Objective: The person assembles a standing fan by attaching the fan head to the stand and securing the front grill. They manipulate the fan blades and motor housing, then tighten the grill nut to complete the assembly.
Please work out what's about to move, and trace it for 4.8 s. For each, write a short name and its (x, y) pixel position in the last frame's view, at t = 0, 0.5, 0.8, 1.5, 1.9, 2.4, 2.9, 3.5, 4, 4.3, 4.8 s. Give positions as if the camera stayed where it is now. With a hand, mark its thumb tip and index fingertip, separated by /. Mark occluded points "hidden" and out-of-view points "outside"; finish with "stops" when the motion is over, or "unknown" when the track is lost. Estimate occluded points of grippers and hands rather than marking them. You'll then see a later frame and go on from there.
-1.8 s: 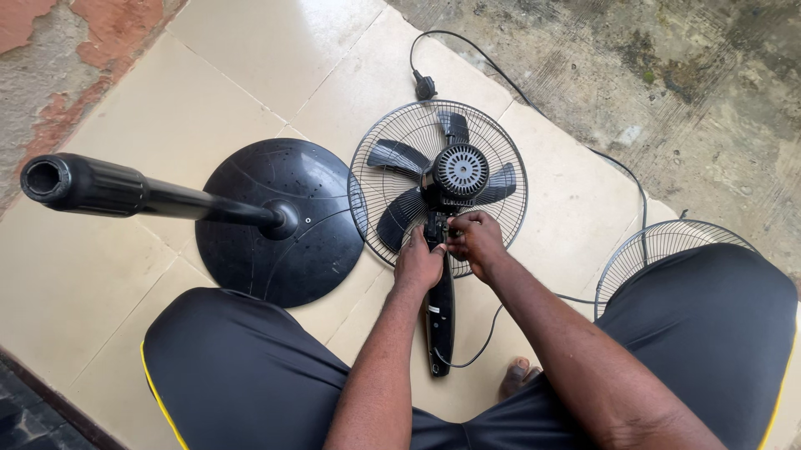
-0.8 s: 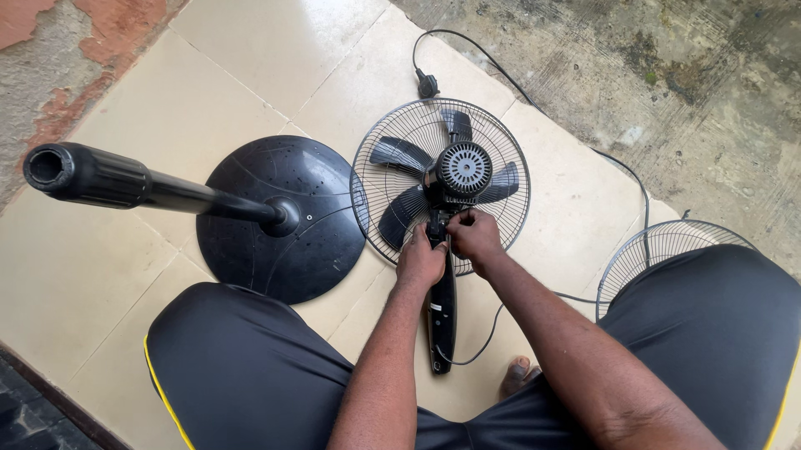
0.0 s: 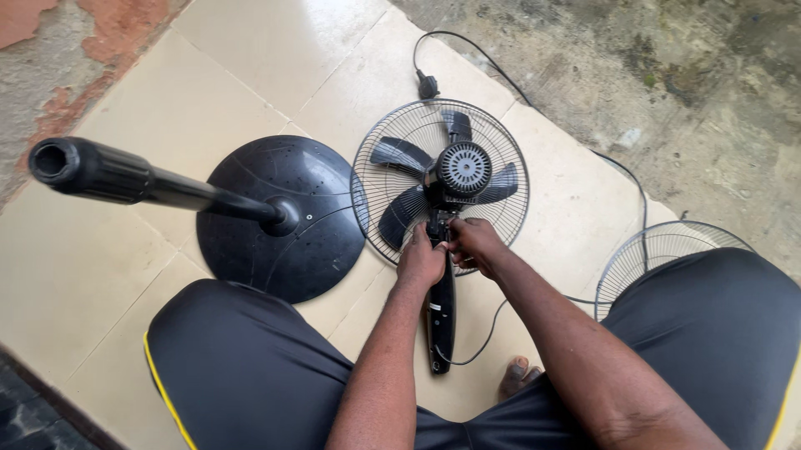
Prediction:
right hand: (451, 221)/(451, 236) (457, 215)/(454, 241) (458, 222)/(459, 220) (457, 216)/(460, 241) (463, 215)/(461, 238) (457, 218)/(458, 239) (463, 228)/(465, 235) (460, 224)/(463, 242) (458, 220)/(465, 230) stops

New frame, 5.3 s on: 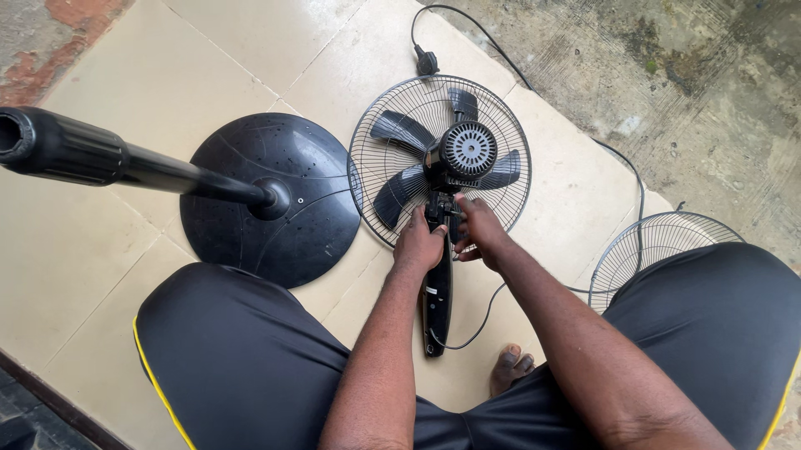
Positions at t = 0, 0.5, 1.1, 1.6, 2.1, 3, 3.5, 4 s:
small bolt with black wing knob: (456, 214) (459, 214) (457, 212) (472, 218) (464, 179) (412, 171) (321, 213) (301, 195)
left hand: (444, 228)/(421, 208) (444, 228)/(422, 207) (446, 227)/(422, 206) (445, 229)/(417, 199) (471, 189)/(464, 175) (416, 176)/(412, 159) (323, 220)/(313, 221) (305, 212)/(287, 203)
right hand: (462, 202)/(467, 219) (463, 202)/(464, 224) (453, 206)/(463, 205) (479, 208)/(473, 208) (480, 174)/(484, 171) (468, 175)/(464, 171) (460, 188)/(459, 188) (456, 188)/(457, 187)

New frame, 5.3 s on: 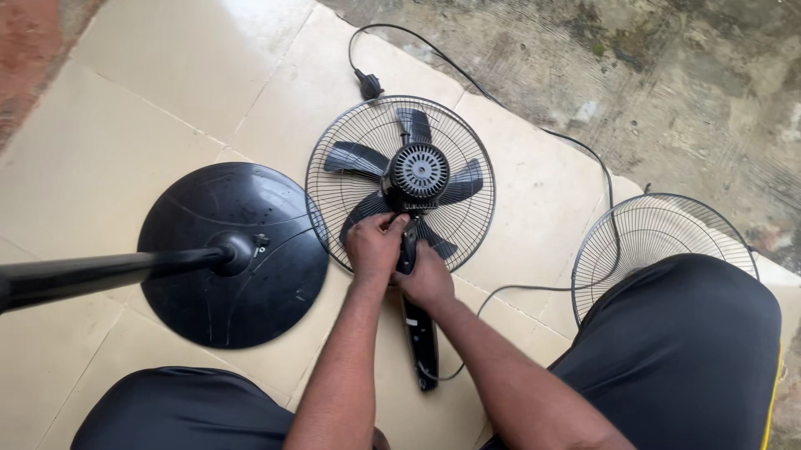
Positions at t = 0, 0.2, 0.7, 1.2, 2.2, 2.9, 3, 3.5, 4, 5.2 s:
black fan head with motor, blades and rear grill: (405, 183) (411, 176) (419, 179) (424, 191) (422, 181) (436, 184) (438, 184) (424, 169) stops
black fan neck column: (418, 315) (433, 329) (437, 335) (424, 343) (424, 328) (424, 328) (424, 328) (426, 338) (431, 334) (469, 317)
left hand: (406, 217)/(394, 217) (406, 211)/(393, 212) (417, 215)/(404, 222) (420, 276)/(421, 276) (421, 234)/(408, 237) (427, 247)/(411, 245) (429, 250)/(416, 252) (454, 287)/(413, 268) (439, 279)/(426, 272) (422, 227)/(441, 236)
right hand: (395, 277)/(416, 256) (405, 292)/(424, 274) (414, 299)/(428, 275) (416, 308)/(423, 283) (497, 184)/(497, 169) (499, 182)/(491, 158) (501, 182)/(490, 157) (503, 184)/(491, 158) (496, 188)/(489, 160) (452, 329)/(459, 290)

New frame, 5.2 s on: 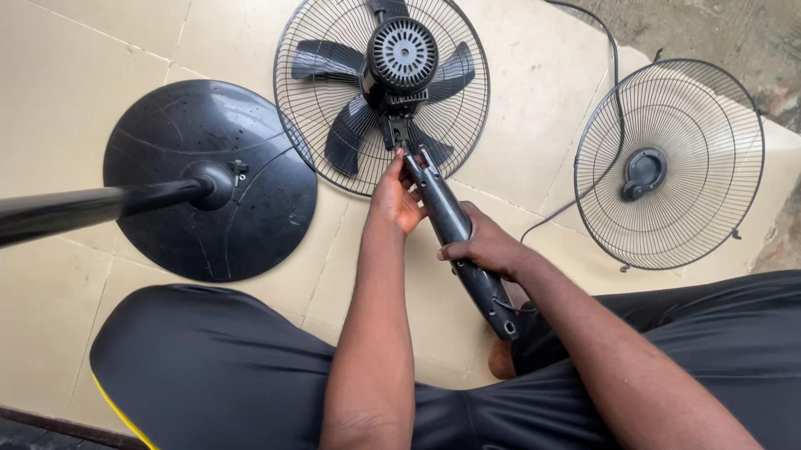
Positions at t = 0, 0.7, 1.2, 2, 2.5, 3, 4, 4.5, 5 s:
black fan head with motor, blades and rear grill: (388, 81) (388, 81) (388, 81) (388, 81) (388, 81) (388, 81) (387, 72) (370, 78) (374, 74)
black fan neck column: (458, 241) (460, 255) (458, 236) (465, 238) (461, 230) (458, 247) (451, 248) (418, 250) (423, 246)
left hand: (397, 152)/(419, 159) (406, 155)/(412, 157) (400, 147)/(409, 149) (404, 146)/(411, 147) (401, 143)/(407, 144) (409, 151)/(411, 144) (406, 156)/(410, 152) stops
right hand: (441, 257)/(445, 215) (434, 264)/(449, 233) (461, 303)/(482, 267) (472, 301)/(491, 265) (468, 291)/(496, 255) (465, 314)/(504, 252) (467, 309)/(482, 272) (420, 111)/(445, 50) (384, 116)/(407, 49)

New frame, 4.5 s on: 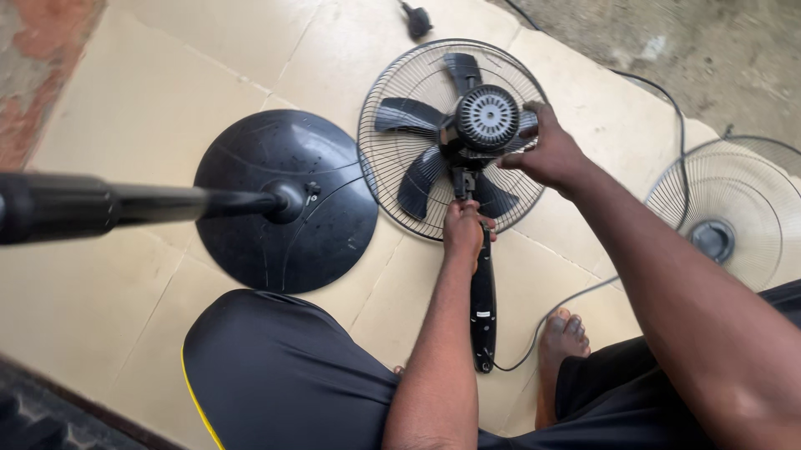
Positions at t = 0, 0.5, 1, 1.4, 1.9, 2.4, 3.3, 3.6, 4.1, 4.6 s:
black fan head with motor, blades and rear grill: (466, 134) (475, 132) (497, 148) (509, 136) (545, 93) (495, 124) (594, 140) (631, 152) (615, 144) (606, 161)
black fan neck column: (483, 300) (490, 297) (490, 297) (497, 300) (491, 281) (508, 305) (558, 303) (558, 301) (521, 275) (521, 286)
left hand: (470, 204)/(477, 205) (475, 203)/(483, 207) (502, 200)/(454, 193) (493, 189)/(473, 176) (480, 175)/(464, 156) (471, 187)/(463, 153) (491, 217)/(426, 180) (515, 235)/(524, 96) (549, 209)/(534, 90) (533, 233)/(518, 104)
right hand: (505, 168)/(535, 114) (473, 169)/(500, 110) (481, 179)/(514, 114) (481, 184)/(515, 97) (515, 137)/(528, 77) (593, 144)/(611, 56) (580, 131)/(600, 32) (608, 145)/(635, 28) (594, 143)/(580, 94) (610, 177)/(590, 95)

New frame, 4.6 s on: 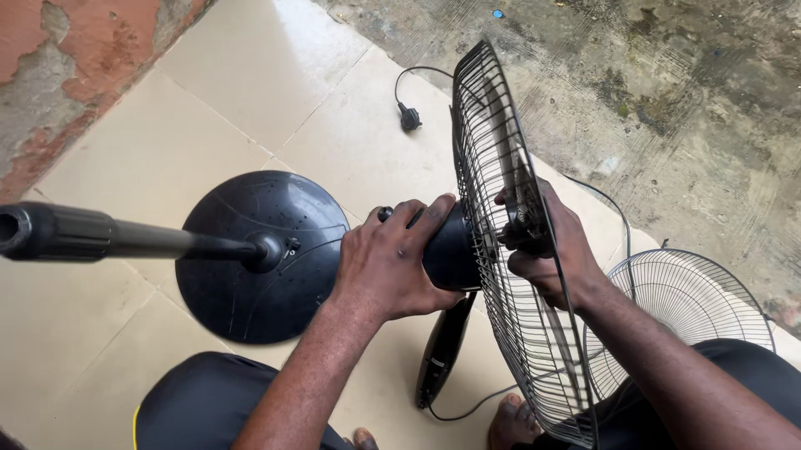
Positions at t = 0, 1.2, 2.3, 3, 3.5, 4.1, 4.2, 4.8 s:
black fan head with motor, blades and rear grill: (494, 244) (447, 243) (436, 233) (435, 236) (444, 240) (442, 241) (444, 242) (435, 236)
black fan neck column: (444, 350) (422, 368) (423, 365) (432, 380) (433, 373) (437, 378) stops
left hand: (455, 300)/(450, 195) (436, 288)/(412, 204) (434, 284)/(402, 199) (396, 271)/(390, 216) (424, 288)/(401, 211) (430, 294)/(409, 209) (426, 291)/(405, 209) (428, 285)/(401, 204)
right hand: (517, 262)/(507, 198) (505, 281)/(506, 189) (484, 216)/(490, 190) (503, 198)/(501, 188) (485, 200)/(492, 207) (496, 192)/(501, 199) (482, 236)/(485, 210) (519, 234)/(490, 192)

